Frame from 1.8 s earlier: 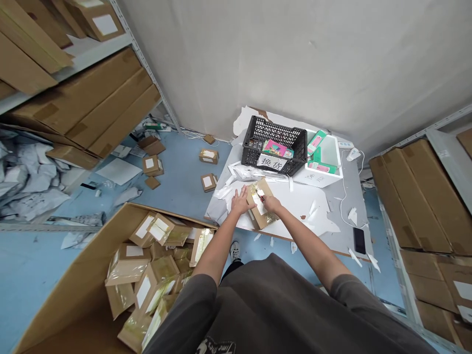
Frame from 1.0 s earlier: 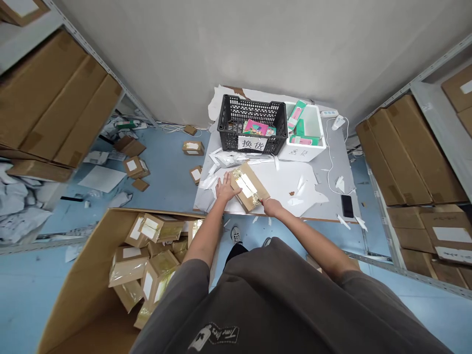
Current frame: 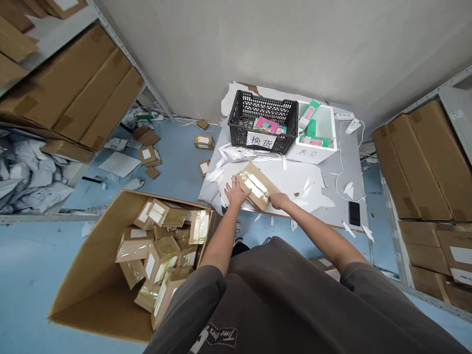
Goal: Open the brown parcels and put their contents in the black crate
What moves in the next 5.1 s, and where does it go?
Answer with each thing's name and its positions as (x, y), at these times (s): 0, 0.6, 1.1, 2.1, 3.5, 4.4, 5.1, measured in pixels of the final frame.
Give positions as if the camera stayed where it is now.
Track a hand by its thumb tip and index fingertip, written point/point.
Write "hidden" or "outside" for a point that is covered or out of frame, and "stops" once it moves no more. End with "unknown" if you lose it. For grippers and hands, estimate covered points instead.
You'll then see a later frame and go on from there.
red and black cutting tool: (269, 199) (277, 203) (283, 191) (280, 199) (283, 208) (281, 201) (281, 198)
left hand: (251, 189)/(237, 175) (251, 188)/(238, 175) (257, 208)/(266, 195) (261, 210)/(267, 193) (265, 195)/(268, 184) (266, 193)/(270, 189) (265, 195)/(270, 189)
right hand: (275, 204)/(271, 201) (281, 210)/(277, 205) (276, 196)/(281, 194) (281, 200)/(282, 204) (285, 210)/(284, 215) (282, 204)/(282, 200) (283, 202)/(283, 198)

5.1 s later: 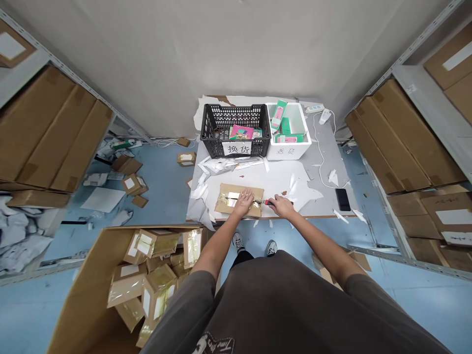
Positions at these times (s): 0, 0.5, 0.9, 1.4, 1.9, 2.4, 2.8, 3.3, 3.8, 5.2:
brown taped cardboard parcel: (240, 201) (240, 200) (240, 199) (235, 194) (233, 196) (226, 192) stops
red and black cutting tool: (267, 203) (274, 203) (259, 199) (259, 179) (249, 196) (253, 180) (258, 203) (253, 200) (262, 212) (259, 209)
left hand: (252, 202)/(256, 195) (253, 201)/(254, 196) (238, 200)/(241, 186) (233, 194)/(222, 189) (228, 209)/(224, 196) (232, 209)/(238, 199) (236, 215)/(240, 198) stops
right hand: (270, 205)/(270, 202) (273, 205)/(275, 203) (255, 202)/(260, 199) (253, 185)/(259, 181) (246, 200)/(250, 197) (247, 183)/(252, 183) (257, 206)/(257, 205) (254, 203)/(255, 202) (249, 205)/(255, 207) (248, 206)/(254, 206)

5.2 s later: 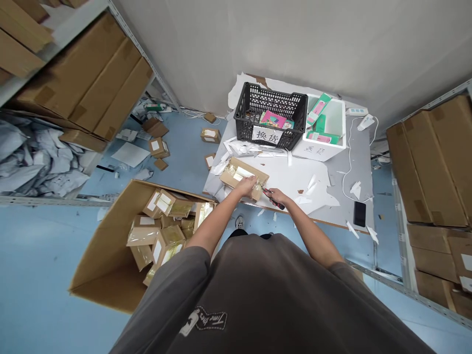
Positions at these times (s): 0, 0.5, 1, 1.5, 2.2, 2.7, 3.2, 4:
brown taped cardboard parcel: (245, 179) (244, 179) (244, 179) (243, 179) (244, 182) (245, 182) (253, 183) (256, 181)
red and black cutting tool: (274, 200) (272, 205) (278, 198) (269, 190) (271, 189) (288, 194) (303, 203) (305, 205)
left hand: (250, 200)/(259, 183) (249, 201)/(258, 181) (255, 185)/(262, 174) (255, 181)/(259, 177) (253, 184)/(258, 180) (259, 183)/(261, 176) (257, 185)/(257, 176) (245, 177)/(243, 178)
right hand: (264, 195)/(270, 196) (262, 199)/(268, 201) (274, 196)/(274, 198) (269, 192)/(269, 188) (269, 190)/(270, 186) (292, 192)/(290, 196) (304, 199)/(303, 202) (262, 186)/(269, 178)

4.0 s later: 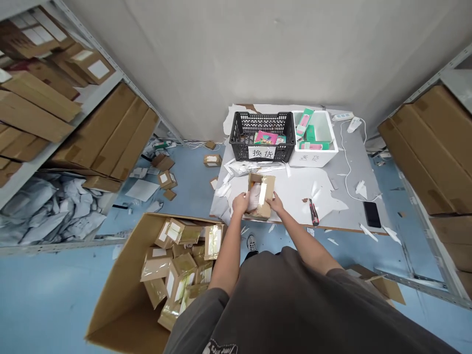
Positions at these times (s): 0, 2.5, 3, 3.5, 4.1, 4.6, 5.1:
brown taped cardboard parcel: (260, 196) (253, 194) (251, 193) (249, 198) (229, 189) (233, 189) (233, 189)
yellow book: hidden (249, 193) (246, 191) (243, 188) (274, 188) (292, 194) (272, 199)
translucent white wrapping sheet: (254, 197) (243, 199) (240, 196) (237, 192) (268, 185) (299, 189) (279, 194)
left hand: (248, 193)/(246, 194) (238, 210)/(235, 197) (236, 209)/(233, 196) (232, 202)/(227, 189) (222, 192)/(216, 186) (287, 195)/(282, 194) (271, 204)/(268, 205)
right hand: (266, 199)/(271, 191) (244, 197)/(251, 194) unknown

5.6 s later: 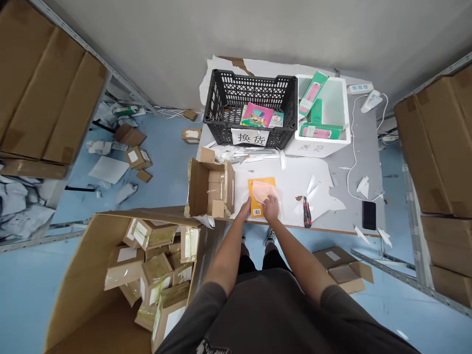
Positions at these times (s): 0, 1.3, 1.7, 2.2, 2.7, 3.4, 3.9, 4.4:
yellow book: (262, 197) (262, 184) (273, 155) (276, 152) (271, 147) (282, 144) (263, 147) (267, 155)
translucent white wrapping sheet: (266, 193) (317, 196) stops
left hand: (251, 195)/(257, 201) (257, 200)/(253, 188) (272, 207)/(267, 181) (271, 215)/(271, 190) (274, 211)/(257, 179) (274, 214)/(248, 171) (303, 220)/(287, 183) (262, 204)/(247, 163)
right hand: (262, 203)/(261, 202) (275, 199)/(281, 185) (285, 196)/(303, 175) (300, 203)/(314, 176) (295, 207)/(317, 168) (312, 216)/(337, 175) (280, 222)/(283, 196) (280, 205)/(303, 170)

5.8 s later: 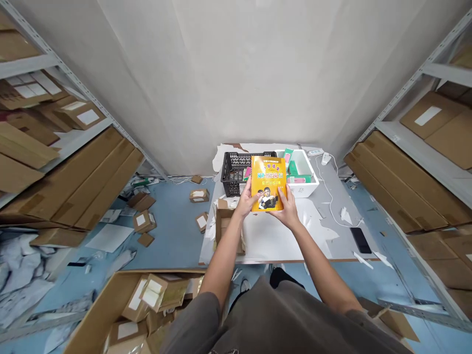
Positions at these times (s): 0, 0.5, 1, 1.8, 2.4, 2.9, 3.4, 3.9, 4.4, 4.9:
yellow book: (268, 184) (260, 166) (259, 178) (261, 174) stops
translucent white wrapping sheet: (308, 219) hidden hidden (318, 233) (293, 235) (282, 255) (223, 225) (224, 233) (219, 234) (219, 234)
left hand: (263, 192)/(253, 173) (262, 160)/(251, 150) (254, 181)/(250, 171) (259, 255)/(255, 247) (266, 249)/(268, 246) (272, 243)/(270, 237) (223, 249)/(225, 235) (219, 252)/(220, 238) (217, 254)/(221, 243) (226, 256)/(229, 254)
right hand: (266, 210)/(277, 186) (264, 174)/(266, 161) (272, 182)/(275, 172) (321, 255)/(329, 249) (324, 247)/(321, 247) (274, 243)/(271, 236) (229, 206)/(232, 200) (230, 243)/(227, 241) (240, 260)/(236, 246) (241, 256)/(233, 247)

